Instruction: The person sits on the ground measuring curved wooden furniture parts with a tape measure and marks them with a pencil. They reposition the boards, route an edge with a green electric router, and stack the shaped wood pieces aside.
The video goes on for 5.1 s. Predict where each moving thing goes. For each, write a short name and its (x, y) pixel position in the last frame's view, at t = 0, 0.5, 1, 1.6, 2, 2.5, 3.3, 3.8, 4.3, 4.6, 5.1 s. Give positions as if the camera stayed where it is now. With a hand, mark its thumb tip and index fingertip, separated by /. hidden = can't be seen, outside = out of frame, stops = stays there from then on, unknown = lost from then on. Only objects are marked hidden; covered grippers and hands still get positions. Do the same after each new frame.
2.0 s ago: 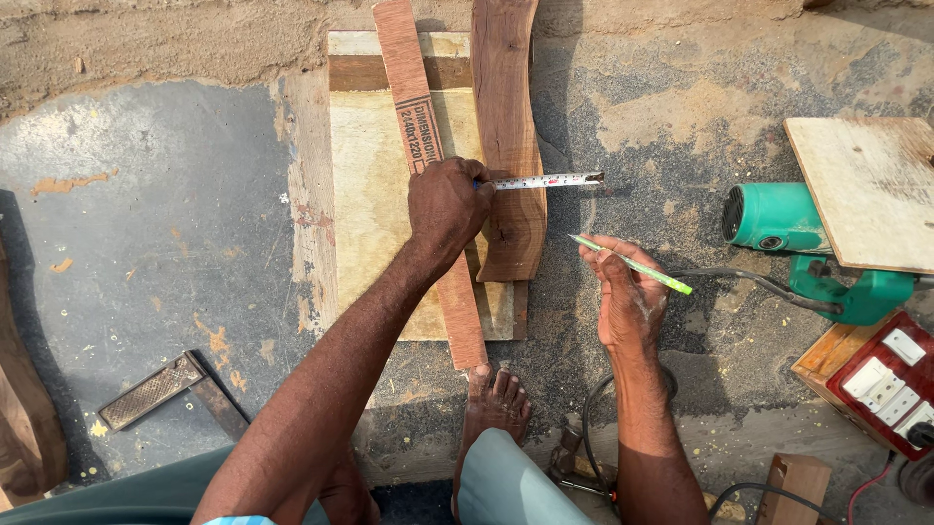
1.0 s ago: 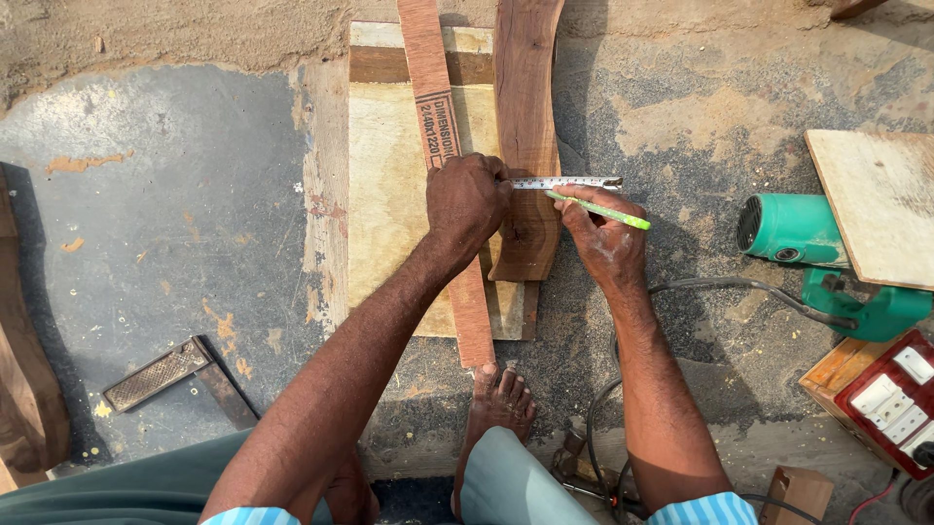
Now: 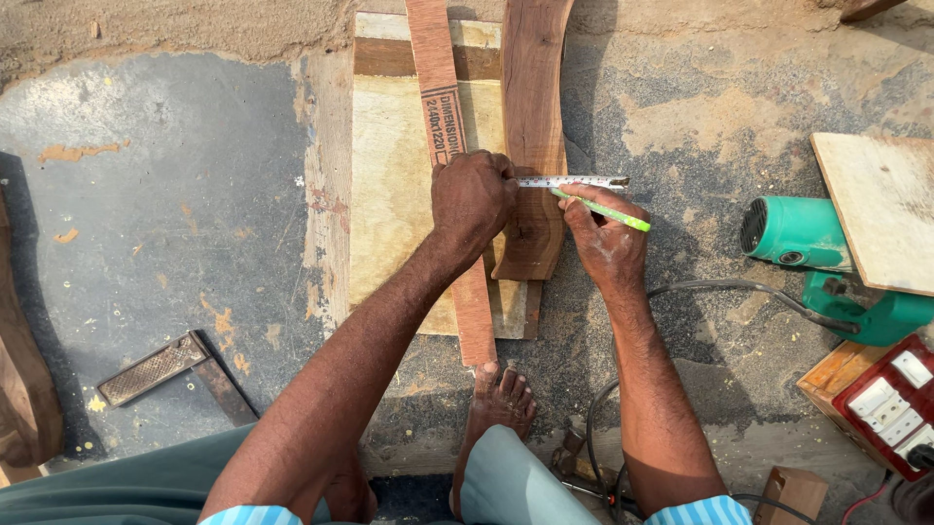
blue tape measure: (505, 182) (340, 162) (236, 252) stops
green pencil: (601, 210) (587, 367) (555, 402) stops
printed reddish plywood strip: (450, 160) (450, 160) (450, 187) (527, 191) (530, 190) (523, 195) (529, 191) (530, 200) (525, 200) (530, 196) (531, 195)
left hand: (511, 182)/(506, 181) (362, 162)/(348, 152) (398, 161)/(370, 139) (518, 177)/(502, 133) (517, 181)/(499, 137) (517, 149)/(493, 109) (523, 148)/(504, 108) (520, 149)/(506, 109) (515, 146)/(507, 109) stops
right hand: (569, 203)/(567, 189) (567, 364)/(580, 377) (431, 318)/(473, 276) (473, 331)/(527, 292) (479, 333)/(527, 287) stops

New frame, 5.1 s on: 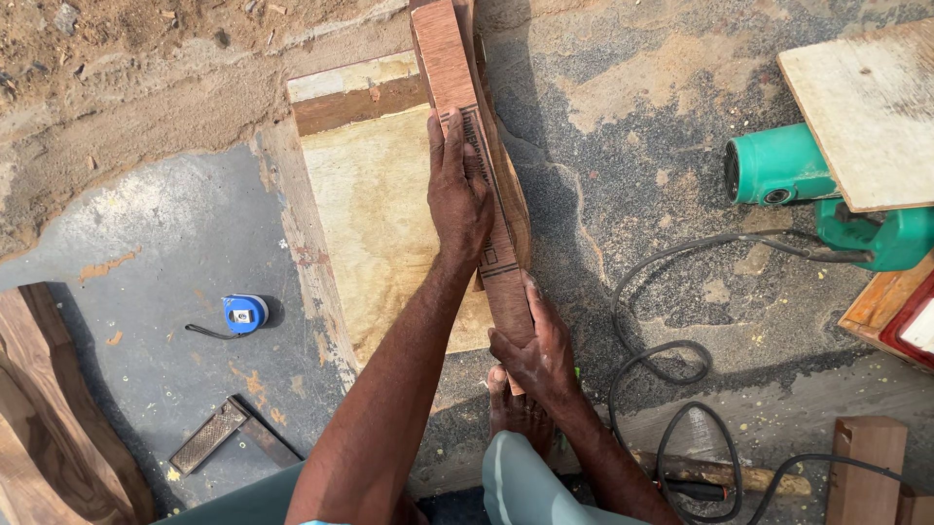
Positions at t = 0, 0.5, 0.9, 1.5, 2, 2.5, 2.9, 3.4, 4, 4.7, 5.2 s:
printed reddish plywood strip: (483, 195) (483, 196) (480, 198) (483, 212) (488, 204) (482, 207) (481, 211) (482, 210) (484, 211) stops
green power saw with plywood base: (841, 166) (841, 166) (841, 166) (841, 166) (878, 155) (876, 156) (876, 156) (876, 156) (876, 156) (780, 209) (628, 267)
left hand: (469, 146)/(457, 111) (469, 147)/(457, 112) (476, 156)/(441, 130) (479, 177)/(442, 161) (488, 174)/(461, 142) (499, 185)/(466, 141) (498, 188)/(465, 143) (499, 188)/(467, 142) (480, 183)/(468, 148) (489, 187)/(477, 146) (488, 186)/(475, 145)
right hand: (487, 331)/(526, 274) (489, 334)/(527, 274) (491, 342)/(528, 284) (893, 312)/(821, 298) outside/(868, 219) (677, 308)/(674, 304) (522, 318)/(528, 306) (525, 318)/(527, 306) (914, 300)/(822, 289) (836, 211)/(864, 148) (637, 333)/(667, 269)

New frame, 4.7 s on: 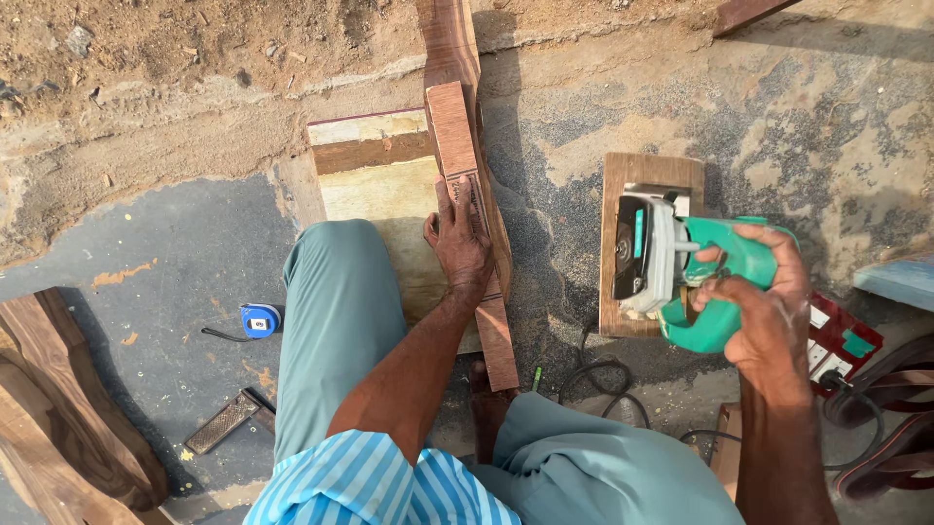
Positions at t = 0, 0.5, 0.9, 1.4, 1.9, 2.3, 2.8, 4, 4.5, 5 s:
printed reddish plywood strip: (474, 238) (474, 238) (473, 238) (475, 239) (473, 245) (470, 248) (472, 250) (479, 235) (466, 227) (393, 258)
green power saw with plywood base: (686, 265) (580, 291) (575, 296) (572, 291) (570, 274) (569, 255) (561, 208) (760, 192) (775, 216) (695, 304)
left hand: (472, 213)/(464, 180) (472, 214)/(464, 181) (472, 217)/(465, 182) (473, 219)/(465, 183) (473, 227)/(464, 186) (470, 234)/(460, 191) (469, 229)/(462, 191) (476, 219)/(468, 176) (482, 210)/(449, 168) (400, 214)/(374, 187)
right hand: (718, 275)/(740, 233) (583, 345)/(608, 299) (575, 349)/(599, 304) (574, 345)/(598, 300) (573, 333)/(596, 288) (568, 321)/(592, 276) (560, 278)/(588, 231) (836, 232)/(818, 235) (835, 239)/(792, 228) (493, 281)/(550, 240)

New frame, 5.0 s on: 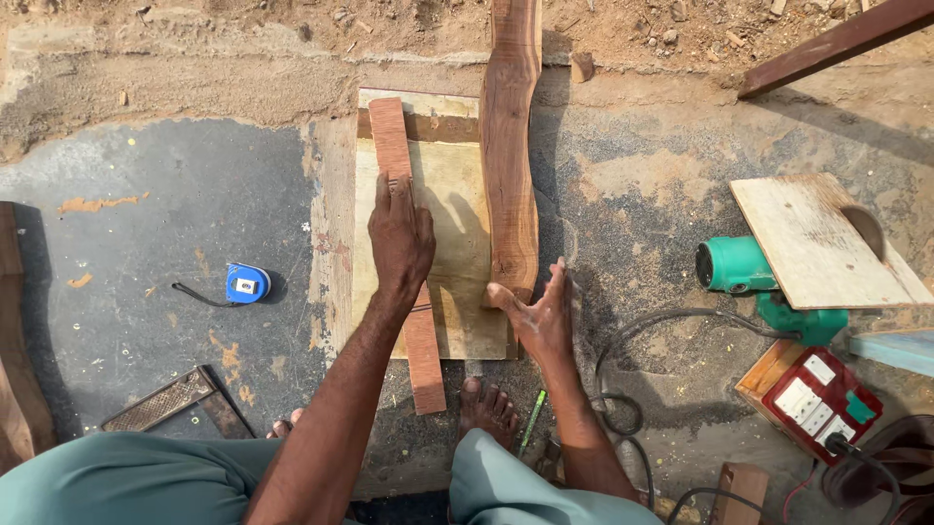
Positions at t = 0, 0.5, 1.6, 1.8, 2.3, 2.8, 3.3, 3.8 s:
curved dark wood piece: (505, 146) (439, 174) outside outside outside outside outside outside
left hand: (425, 210)/(404, 178) (437, 169)/(460, 179) outside outside outside outside outside outside
right hand: (504, 299)/(562, 270) (488, 334)/(532, 277) (484, 254)/(455, 260) (500, 229)/(477, 235) (150, 347)/(94, 304) (78, 355)/(21, 312) (99, 359)/(24, 322) (127, 337)/(58, 302)

